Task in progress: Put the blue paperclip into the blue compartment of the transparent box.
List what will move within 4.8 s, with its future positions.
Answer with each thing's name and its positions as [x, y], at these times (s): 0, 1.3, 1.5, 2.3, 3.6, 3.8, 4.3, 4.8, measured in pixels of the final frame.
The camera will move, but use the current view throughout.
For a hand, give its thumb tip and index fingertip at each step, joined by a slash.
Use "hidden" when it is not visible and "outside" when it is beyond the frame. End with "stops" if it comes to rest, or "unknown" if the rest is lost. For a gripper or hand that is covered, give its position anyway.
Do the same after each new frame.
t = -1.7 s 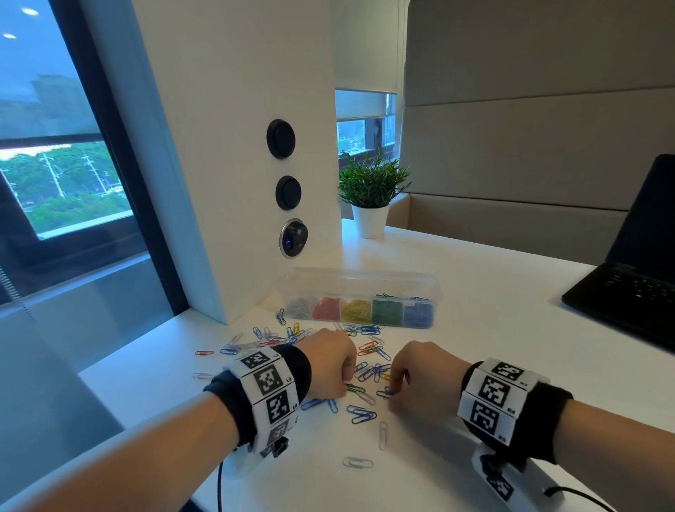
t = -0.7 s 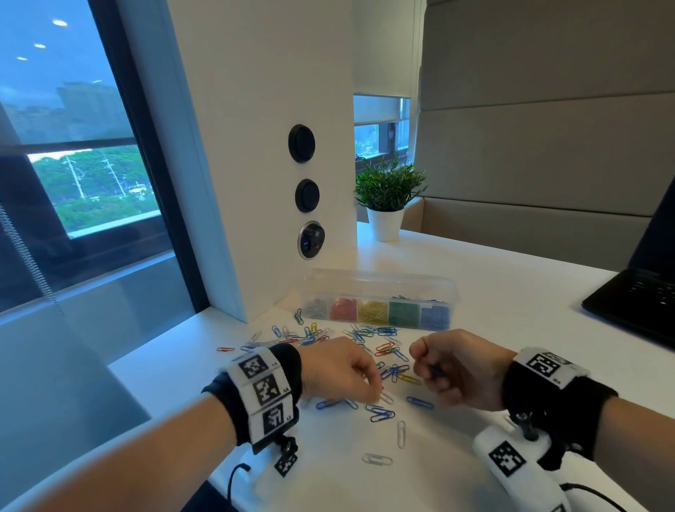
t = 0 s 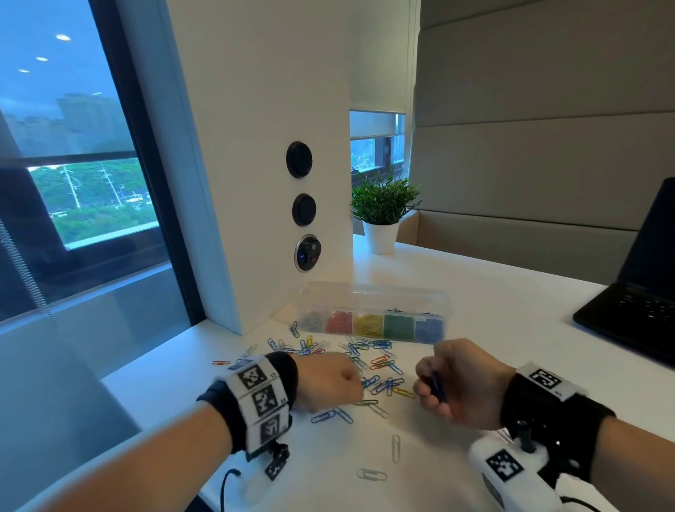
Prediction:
left hand: [355, 395]/[347, 402] [338, 409]/[340, 400] [331, 412]/[329, 403] [318, 414]/[319, 420] [339, 404]/[335, 415] [339, 380]/[331, 387] [355, 338]/[342, 342] [377, 376]/[373, 371]
right hand: [428, 378]/[427, 380] [390, 384]/[389, 382] [395, 378]/[393, 378] [394, 376]/[389, 381] [394, 404]/[398, 403] [393, 409]/[402, 399] [404, 384]/[418, 385] [414, 354]/[417, 355]

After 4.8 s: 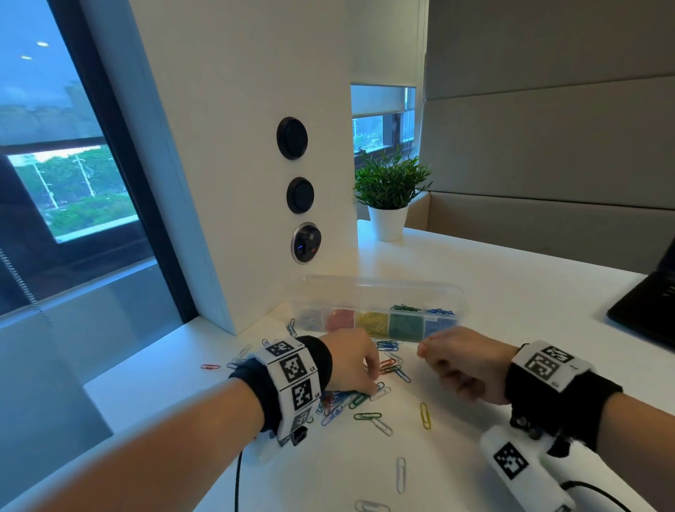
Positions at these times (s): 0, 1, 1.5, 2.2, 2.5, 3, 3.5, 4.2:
blue paperclip: [402, 375] [399, 373] [409, 383] [415, 391] [416, 391] [416, 393] [443, 354] hidden
left hand: [380, 385]/[376, 378] [377, 389]/[367, 384] [359, 372]/[362, 376] [356, 395]/[356, 400] [371, 391]/[368, 383] [373, 386]/[373, 390] [349, 340]/[335, 351] [313, 369]/[318, 375]
right hand: [422, 359]/[426, 362] [403, 376]/[405, 378] [422, 377]/[421, 391] [424, 382]/[427, 396] [423, 384]/[423, 392] [422, 388]/[423, 393] [433, 357]/[448, 359] [390, 477]/[385, 468]

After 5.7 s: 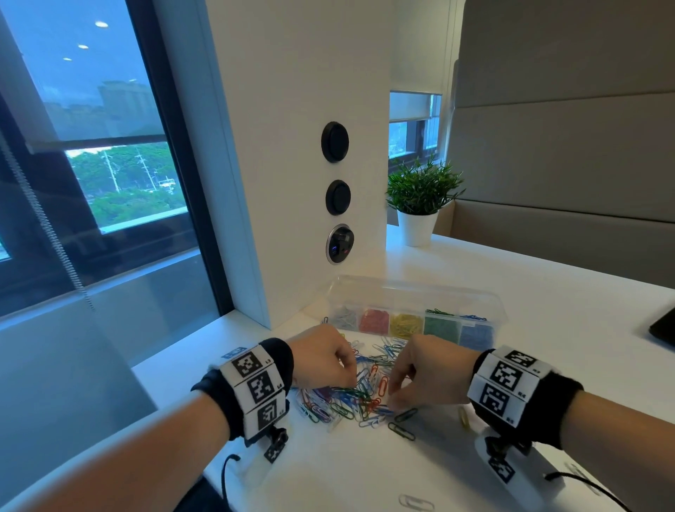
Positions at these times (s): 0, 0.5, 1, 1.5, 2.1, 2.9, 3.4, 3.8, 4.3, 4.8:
bunch of blue paperclips: hidden hidden [434, 338] [435, 349] [437, 361] [498, 292] [475, 319] [475, 319] hidden hidden
bunch of blue paperclips: hidden [356, 348] [328, 332] [332, 328] [338, 323] [441, 286] [463, 295] [456, 294] [484, 312] hidden
left hand: [355, 376]/[352, 382] [349, 360]/[346, 362] [349, 318]/[342, 333] [358, 353]/[352, 356] [352, 335]/[348, 342] [433, 280]/[436, 287] [458, 283]/[462, 298] [464, 269]/[474, 291] [457, 294]/[466, 295] [416, 468]/[420, 389]
right hand: [386, 394]/[385, 394] [398, 380]/[414, 390] [411, 334]/[411, 334] [416, 358]/[402, 375] [417, 359]/[411, 370] [497, 261]/[475, 282] [498, 306]/[490, 298] [499, 308]/[490, 298] [511, 325]/[508, 316] [563, 481]/[542, 471]

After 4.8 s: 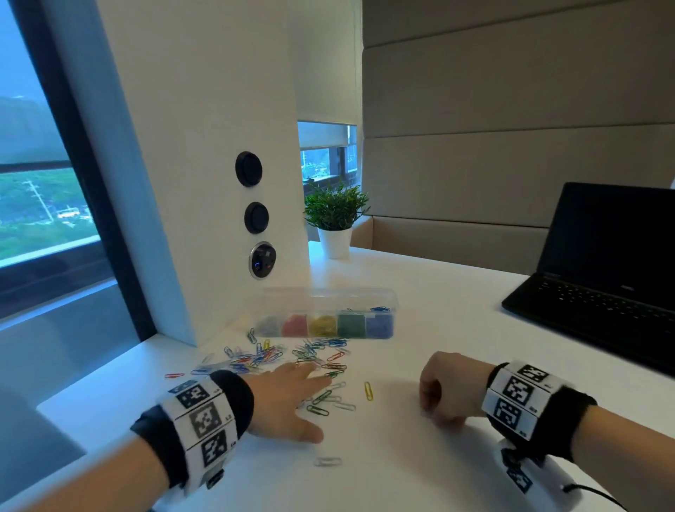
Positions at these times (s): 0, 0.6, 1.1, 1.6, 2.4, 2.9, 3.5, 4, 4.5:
bunch of silver paperclips: hidden hidden hidden [341, 381] hidden hidden hidden [347, 365] hidden
left hand: [324, 433]/[331, 372] [297, 424]/[311, 389] [305, 402]/[301, 399] [301, 380]/[297, 392] [322, 461]/[320, 459] [320, 451]/[337, 455] [273, 433]/[289, 431] [267, 335]/[268, 342] [297, 369]/[280, 367]
right hand: [434, 420]/[421, 417] [338, 407]/[337, 402] [346, 401]/[340, 404] [353, 386]/[343, 389] [337, 422]/[332, 421] [346, 419]/[354, 424] [328, 429]/[323, 435] [339, 366]/[340, 365] [338, 355]/[350, 351]

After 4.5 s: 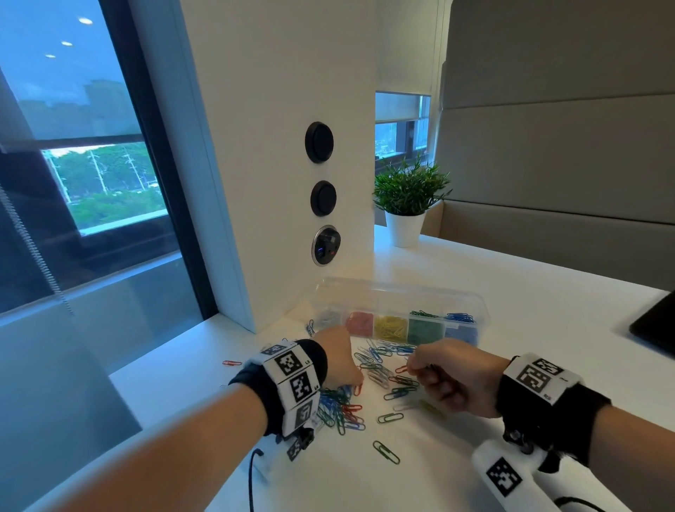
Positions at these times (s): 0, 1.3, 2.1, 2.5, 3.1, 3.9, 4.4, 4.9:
left hand: [361, 376]/[344, 373] [344, 347]/[326, 351] [386, 378]/[386, 375] [367, 342]/[361, 343] [364, 344]/[373, 335] [373, 340]/[378, 338] [380, 342]/[382, 334] [365, 352]/[352, 354]
right hand: [412, 370]/[430, 369] [379, 368]/[386, 373] [433, 324]/[436, 331] [413, 336]/[413, 349] [386, 340]/[389, 342] [398, 329]/[397, 336] [400, 339]/[401, 339] [396, 339]/[398, 335]

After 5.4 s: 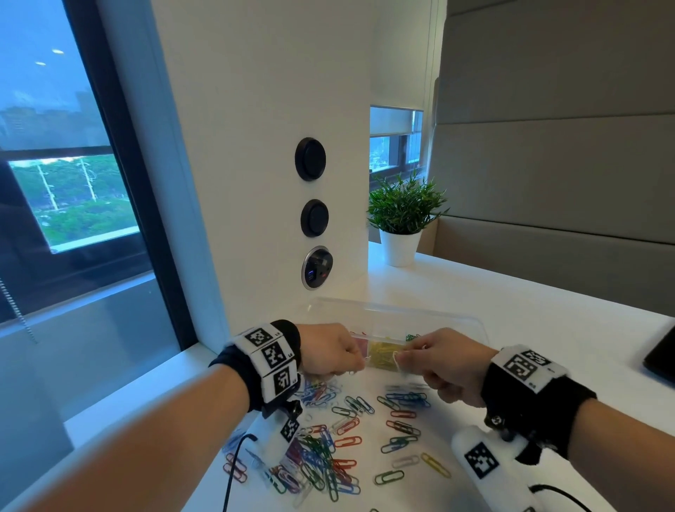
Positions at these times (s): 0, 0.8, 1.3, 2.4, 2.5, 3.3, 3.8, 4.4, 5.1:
bunch of silver paperclips: hidden hidden hidden [388, 319] [381, 306] [326, 328] [326, 328] hidden hidden
bunch of silver paperclips: hidden [354, 335] hidden hidden hidden [289, 309] [306, 307] [329, 336] [329, 336]
left hand: [363, 361]/[346, 375] [365, 327]/[366, 326] [393, 380]/[392, 377] [317, 313]/[308, 309] [309, 307]/[302, 302] [288, 287]/[302, 299] [290, 258]/[310, 293] [297, 310]/[300, 316] [208, 458]/[217, 394]
right hand: [400, 362]/[398, 371] [426, 375]/[428, 380] [428, 384]/[424, 381] [397, 279]/[365, 306] [389, 267]/[359, 296] [347, 332]/[338, 334] [340, 339]/[334, 342] [349, 326]/[335, 317] [320, 431]/[301, 398]

